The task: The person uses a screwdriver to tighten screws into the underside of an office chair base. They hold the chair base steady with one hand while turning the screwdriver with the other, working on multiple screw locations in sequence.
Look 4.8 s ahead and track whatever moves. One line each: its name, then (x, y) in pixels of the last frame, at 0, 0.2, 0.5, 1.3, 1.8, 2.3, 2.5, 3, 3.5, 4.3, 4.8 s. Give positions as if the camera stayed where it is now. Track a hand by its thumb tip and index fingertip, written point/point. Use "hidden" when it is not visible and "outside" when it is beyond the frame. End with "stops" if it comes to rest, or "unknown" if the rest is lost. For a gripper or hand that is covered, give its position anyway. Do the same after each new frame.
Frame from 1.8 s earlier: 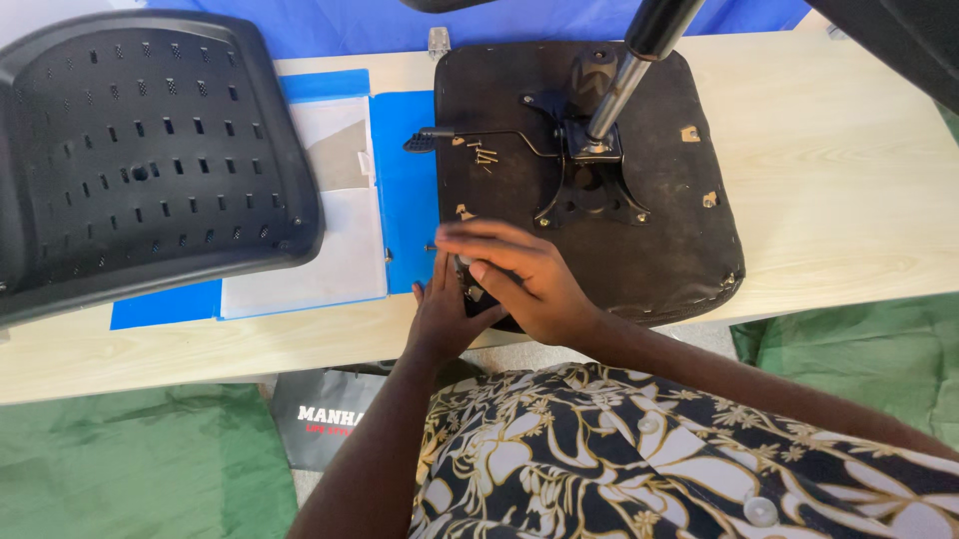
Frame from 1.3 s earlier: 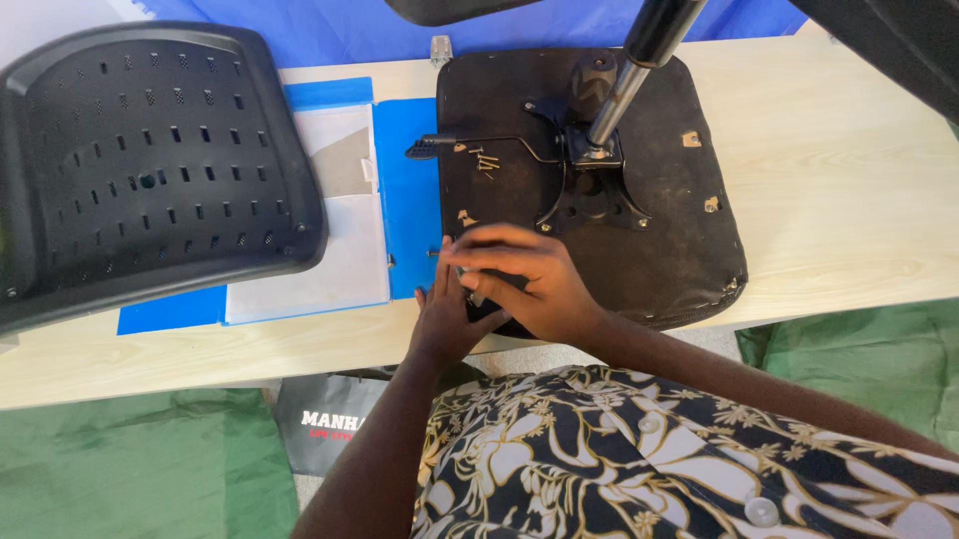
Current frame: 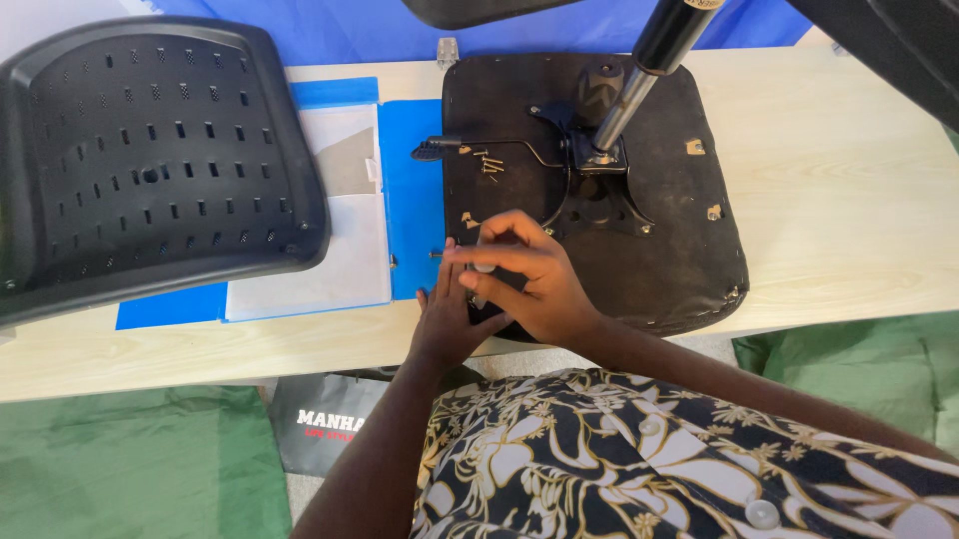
screwdriver with black and red handle: (481, 275) (473, 266) (471, 269) (470, 270) (464, 261) (472, 272) (472, 267) (476, 263) (479, 276) (483, 293) (518, 234)
left hand: (510, 321)/(464, 248) (512, 320)/(456, 246) (511, 320)/(460, 249) (509, 323)/(468, 257) (514, 323)/(462, 253) (513, 322)/(466, 250) (516, 319)/(459, 250) (514, 321)/(461, 247) (514, 322)/(459, 248) (495, 301)/(458, 250) (480, 297)/(455, 249)
right hand: (466, 279)/(449, 254) (479, 267)/(455, 241) (481, 277)/(452, 251) (462, 283)/(441, 257) (478, 263)/(449, 240) (469, 283)/(452, 256) (481, 274)/(454, 249) (465, 265)/(461, 238) (506, 279)/(502, 269) (497, 279)/(511, 259) (532, 235)/(547, 235)

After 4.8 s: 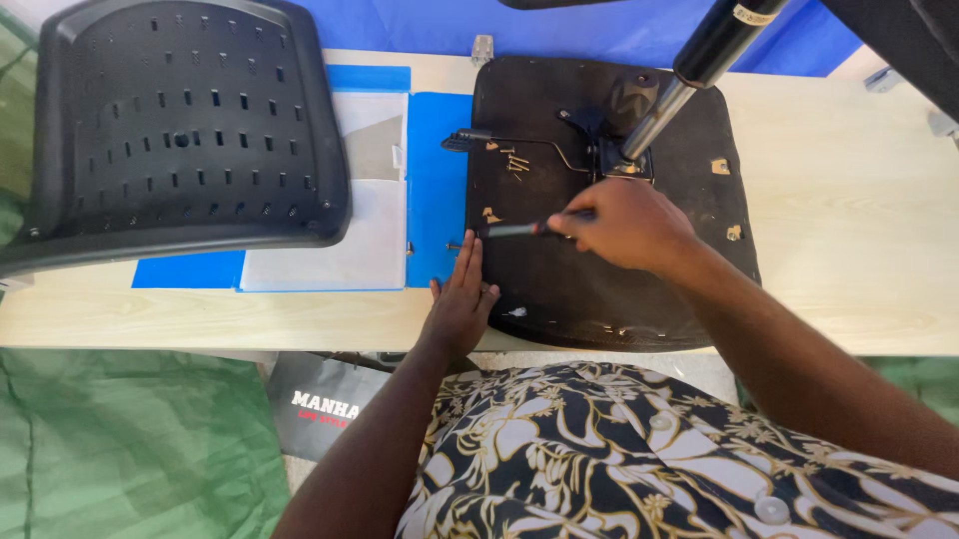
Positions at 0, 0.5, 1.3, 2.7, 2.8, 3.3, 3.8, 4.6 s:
screwdriver with black and red handle: (542, 226) (532, 203) (491, 166) (528, 192) (529, 190) (525, 188) (573, 184) (519, 173)
left hand: (497, 288)/(477, 239) (488, 291)/(450, 247) (495, 324)/(456, 275) (489, 208)/(481, 200) (489, 211)/(481, 204) (487, 219)/(483, 206) (490, 223)/(481, 212) (482, 222)/(480, 213)
right hand: (557, 227)/(570, 230) (547, 238)/(565, 234) (524, 196)/(532, 184) (514, 245)/(525, 237) (514, 243)/(524, 234) (538, 235)/(542, 216) (570, 181)/(581, 165) (520, 165)/(534, 123)

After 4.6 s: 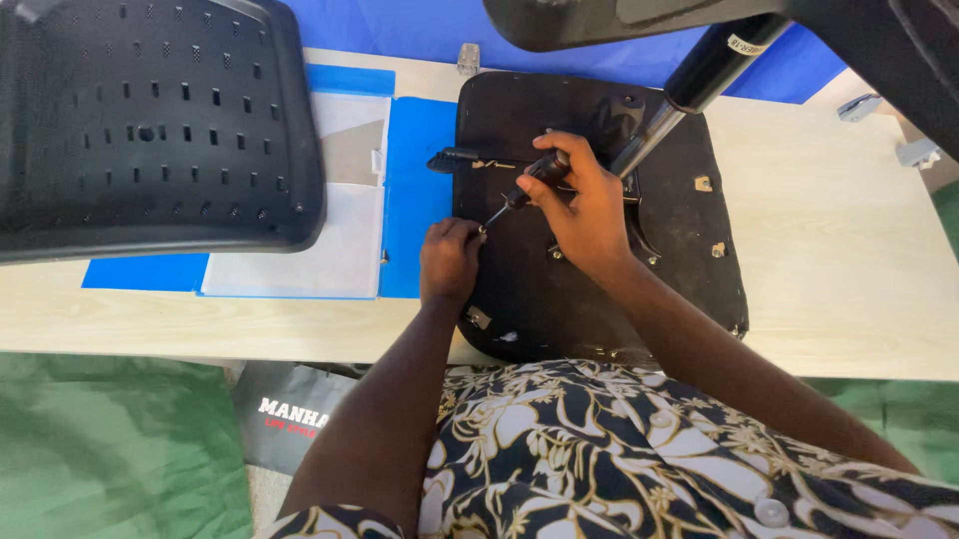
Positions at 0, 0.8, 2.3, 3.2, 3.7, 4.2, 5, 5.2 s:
screwdriver with black and red handle: (523, 190) (503, 194) (490, 196) (490, 193) stops
right hand: (524, 182)/(539, 143) (518, 172)/(511, 126) (503, 181)/(487, 147) (492, 179)/(485, 142) (503, 170)/(492, 138) (513, 170)/(492, 144) (502, 167)/(484, 134) (495, 175)/(484, 138)

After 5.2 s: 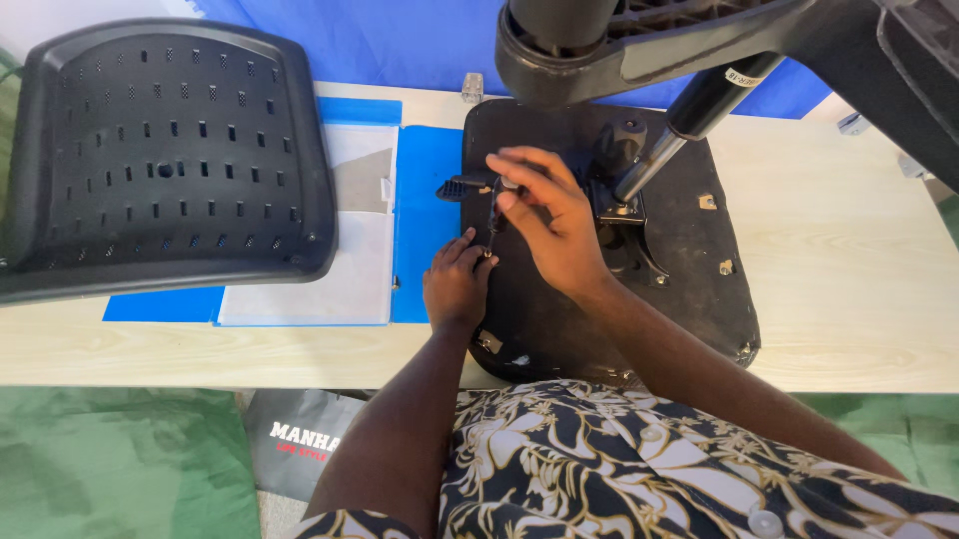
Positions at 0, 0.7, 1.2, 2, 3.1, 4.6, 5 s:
right hand: (505, 200)/(494, 166) (500, 202)/(492, 171) (508, 195)/(491, 166) (529, 196)/(512, 169) (531, 202)/(515, 171) (510, 193)/(491, 168) (508, 197)/(494, 166)

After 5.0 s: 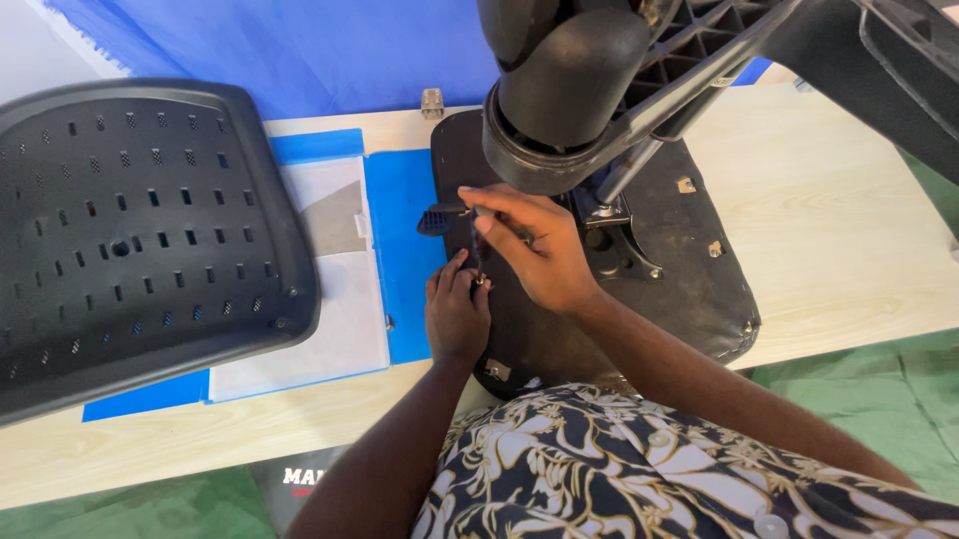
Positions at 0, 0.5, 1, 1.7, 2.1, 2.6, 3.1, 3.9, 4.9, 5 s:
right hand: (483, 225)/(465, 196) (479, 230)/(468, 198) (495, 228)/(475, 193) (495, 223)/(478, 197) (501, 217)/(486, 187) (492, 222)/(480, 196) (489, 230)/(483, 199) (494, 220)/(484, 195) (517, 221)/(494, 196) (511, 220)/(491, 192)

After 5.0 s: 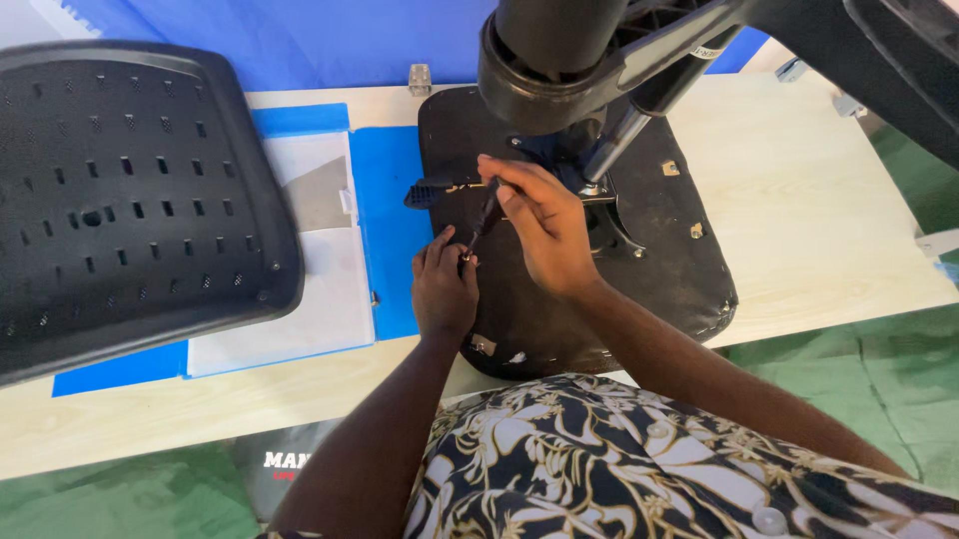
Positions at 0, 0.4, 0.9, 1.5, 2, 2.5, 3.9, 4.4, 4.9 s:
right hand: (505, 193)/(485, 163) (503, 195)/(482, 170) (497, 189)/(480, 161) (482, 197)/(473, 169) (501, 212)/(495, 179) (486, 199)/(474, 168) (495, 196)/(482, 165) (502, 220)/(492, 183) (490, 197)/(480, 169)

